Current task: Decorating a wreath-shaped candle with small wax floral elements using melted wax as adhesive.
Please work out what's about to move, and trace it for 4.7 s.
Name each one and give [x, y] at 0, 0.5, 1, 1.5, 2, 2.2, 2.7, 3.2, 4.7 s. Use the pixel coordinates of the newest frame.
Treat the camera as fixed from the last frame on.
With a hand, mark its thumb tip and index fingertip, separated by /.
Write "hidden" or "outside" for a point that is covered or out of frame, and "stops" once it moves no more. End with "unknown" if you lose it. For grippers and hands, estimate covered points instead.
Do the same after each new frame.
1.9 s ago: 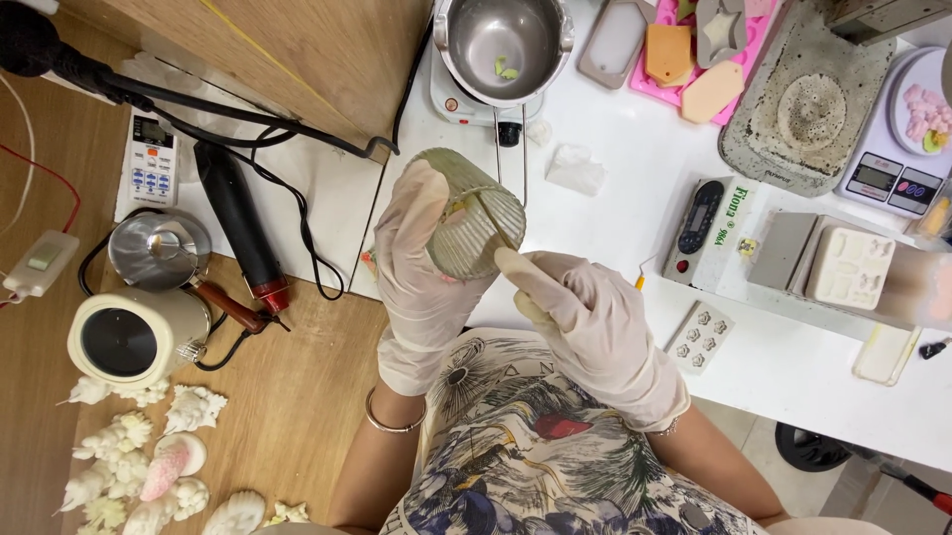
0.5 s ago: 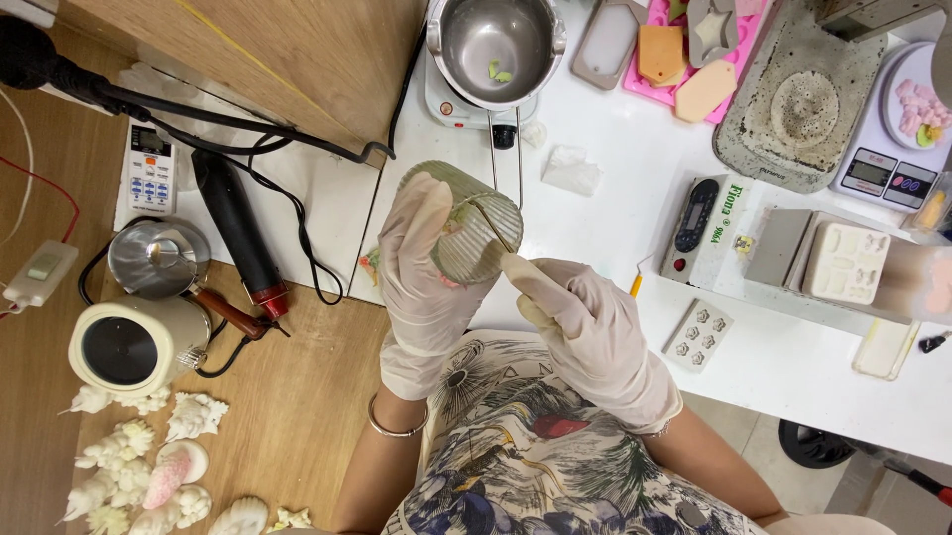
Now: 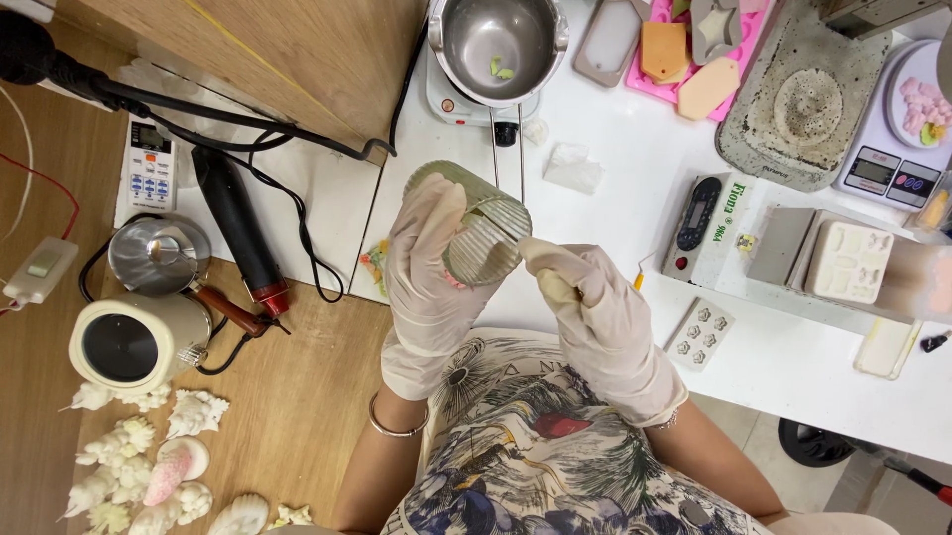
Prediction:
ribbed glass jar with green candle: [473, 226] [472, 222] [467, 219] [463, 218] [464, 219] [463, 220] [421, 215] [408, 197] [377, 194]
small gold spoon: [513, 241] [527, 243] [531, 255] [537, 260] [538, 263] [547, 259] [584, 61] [546, 71] [559, 70]
left hand: [517, 247]/[456, 196] [509, 247]/[459, 189] [506, 243]/[448, 191] [506, 245]/[443, 193] [505, 244]/[443, 194] [501, 242]/[441, 191] [457, 239]/[392, 190] [446, 220]/[384, 176] [294, 268]/[183, 281]
right hand: [542, 274]/[543, 258] [569, 269]/[559, 265] [588, 267]/[567, 259] [605, 268]/[581, 262] [602, 273]/[580, 264] [617, 262]/[593, 258] [632, 82]/[614, 76] [569, 84]/[569, 78] [583, 74]/[577, 61]

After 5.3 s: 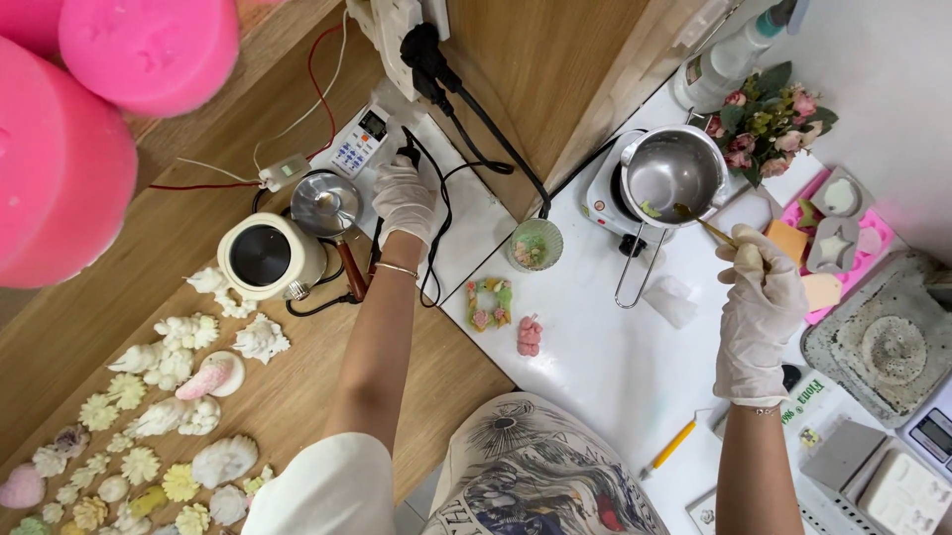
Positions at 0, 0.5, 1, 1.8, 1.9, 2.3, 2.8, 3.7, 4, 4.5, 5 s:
small gold spoon: [716, 232] [735, 232] [728, 230] [783, 237] [782, 236] [773, 233] [771, 231] [781, 236] [800, 226] [746, 194] [726, 187]
black heat gun with red nozzle: [376, 247] [416, 273] [375, 332] [718, 251] [765, 272] [568, 276] [325, 336] [554, 282] [676, 186] [722, 88] [720, 77]
left hand: [433, 190]/[391, 155] [419, 194]/[396, 175] [390, 270]/[334, 255] [705, 287]/[790, 195] [721, 332]/[841, 234] [595, 231]/[556, 176] [253, 269]/[239, 266] [426, 203]/[491, 190] [630, 144]/[663, 144] [758, 89]/[727, 56] [754, 79]/[734, 41]
right hand: [746, 246]/[741, 236] [766, 245]/[760, 232] [764, 246]/[756, 232] [826, 263]/[813, 243] [832, 257]/[817, 238] [821, 255]/[804, 237] [823, 256]/[803, 237] [837, 262]/[818, 242] [856, 250]/[833, 232] [789, 202]/[770, 196] [759, 188]/[741, 182]

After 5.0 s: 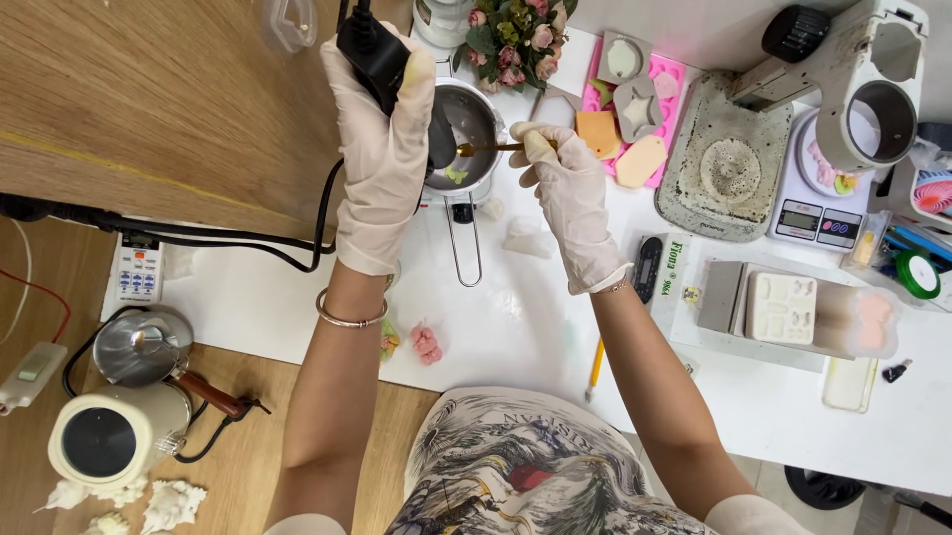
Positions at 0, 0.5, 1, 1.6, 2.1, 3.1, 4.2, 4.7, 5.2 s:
small gold spoon: [506, 147] [497, 150] [490, 135] [487, 140] [489, 134] [484, 141] [483, 142] [488, 150] [489, 155]
black heat gun with red nozzle: [394, 86] [399, 86] [409, 79] [425, 79] [422, 78] [422, 79] [422, 87] [422, 92] [431, 94]
left hand: [424, 73]/[388, 37] [438, 74]/[401, 60] [455, 77]/[411, 55] [473, 79]/[427, 56] [472, 78]/[426, 56] [472, 78]/[427, 52] [471, 91]/[426, 63] [471, 93]/[424, 72] [478, 95]/[434, 73]
right hand: [532, 134]/[518, 133] [507, 138]/[502, 137] [516, 142]/[504, 123] [505, 143]/[498, 129] [510, 136]/[503, 121] [505, 144]/[496, 130] [504, 147]/[488, 135] [519, 139]/[499, 134] [509, 137]/[498, 139]

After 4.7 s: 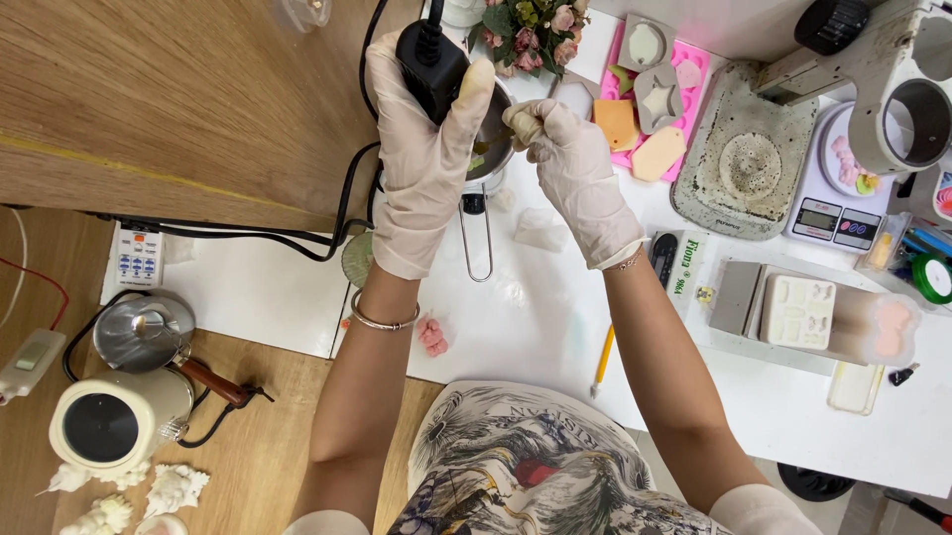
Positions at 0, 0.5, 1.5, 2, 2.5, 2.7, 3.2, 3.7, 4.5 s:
right hand: [531, 127]/[511, 122] [521, 125]/[510, 126] [513, 121]/[514, 124] [513, 120]/[511, 122] [513, 128]/[506, 128] [512, 130]/[503, 132] [516, 142]/[507, 135] [526, 132]/[512, 120] [524, 138]/[509, 123]

